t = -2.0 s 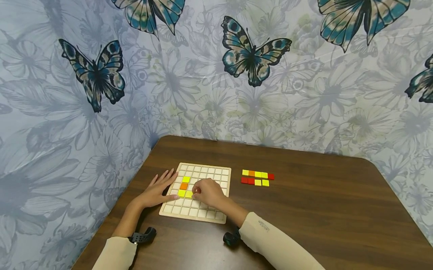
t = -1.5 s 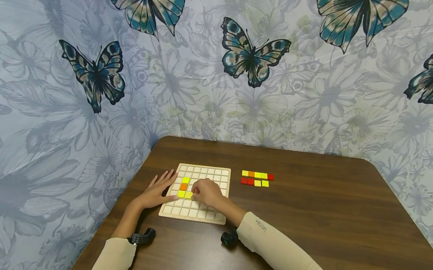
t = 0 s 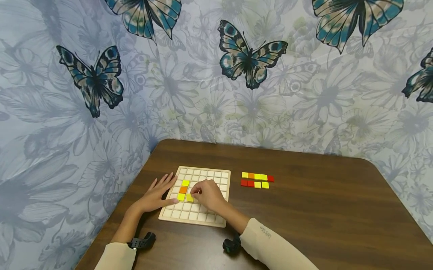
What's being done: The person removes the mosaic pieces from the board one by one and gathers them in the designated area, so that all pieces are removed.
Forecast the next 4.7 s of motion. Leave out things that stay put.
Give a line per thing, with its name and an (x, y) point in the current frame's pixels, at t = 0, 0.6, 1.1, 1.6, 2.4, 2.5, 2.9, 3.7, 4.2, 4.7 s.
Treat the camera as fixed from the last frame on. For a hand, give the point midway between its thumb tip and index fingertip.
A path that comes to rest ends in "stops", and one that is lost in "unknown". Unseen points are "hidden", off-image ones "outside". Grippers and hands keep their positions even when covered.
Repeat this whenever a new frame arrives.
yellow square mosaic tile: (190, 198) (203, 198) (215, 196) (223, 193) (234, 188) (236, 186) (243, 182) (253, 179) (260, 177) (267, 178)
right hand: (186, 195) (199, 195) (211, 193) (220, 191) (231, 185) (233, 184) (239, 180) (251, 177) (257, 175) (265, 175)

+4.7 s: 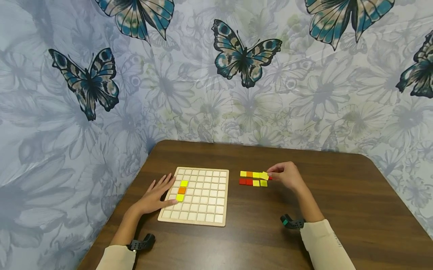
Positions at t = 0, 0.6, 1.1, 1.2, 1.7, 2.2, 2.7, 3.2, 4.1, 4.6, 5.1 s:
yellow square mosaic tile: (265, 176) (271, 180) stops
right hand: (263, 173) (268, 178) (269, 180) (269, 181) (269, 179) (266, 173) (255, 172) (241, 178) (214, 181) (202, 178) (192, 183)

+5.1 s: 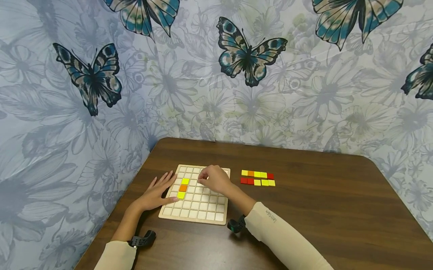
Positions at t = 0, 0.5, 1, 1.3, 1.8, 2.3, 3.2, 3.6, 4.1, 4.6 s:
yellow square mosaic tile: (185, 181) (185, 181) (185, 181) (185, 181) (185, 181) (185, 181) (191, 184) (196, 186) (205, 187) (214, 188)
right hand: (193, 182) (185, 183) (183, 181) (182, 181) (183, 180) (181, 178) (187, 182) (192, 183) (201, 184) (211, 185)

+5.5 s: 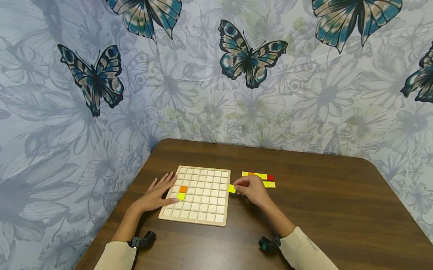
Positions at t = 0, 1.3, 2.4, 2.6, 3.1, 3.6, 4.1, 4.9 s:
yellow square mosaic tile: (232, 189) (244, 190) stops
right hand: (228, 187) (240, 188) (241, 189) (240, 189) (237, 188) (227, 192) (210, 193) (189, 191)

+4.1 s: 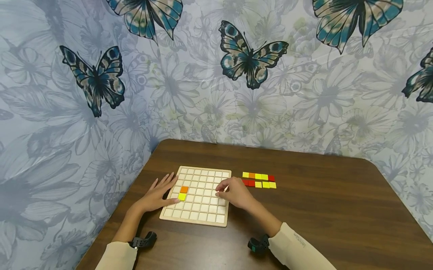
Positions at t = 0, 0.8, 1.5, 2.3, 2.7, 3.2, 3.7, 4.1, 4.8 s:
right hand: (211, 193) (190, 191) (182, 189) (181, 189) (182, 189) (180, 187) (180, 186) (181, 186) (188, 188)

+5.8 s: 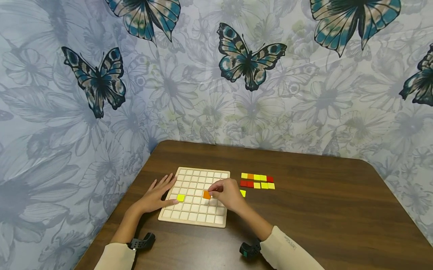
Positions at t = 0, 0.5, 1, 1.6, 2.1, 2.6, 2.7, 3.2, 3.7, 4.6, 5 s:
orange square mosaic tile: (207, 195) (219, 195) (227, 194) (235, 189) (238, 188) (243, 187) (244, 187) (247, 186) (251, 189) (250, 194) (249, 196)
right hand: (203, 192) (215, 193) (224, 191) (231, 187) (235, 186) (241, 185) (241, 185) (245, 184) (247, 187) (247, 192) (248, 191)

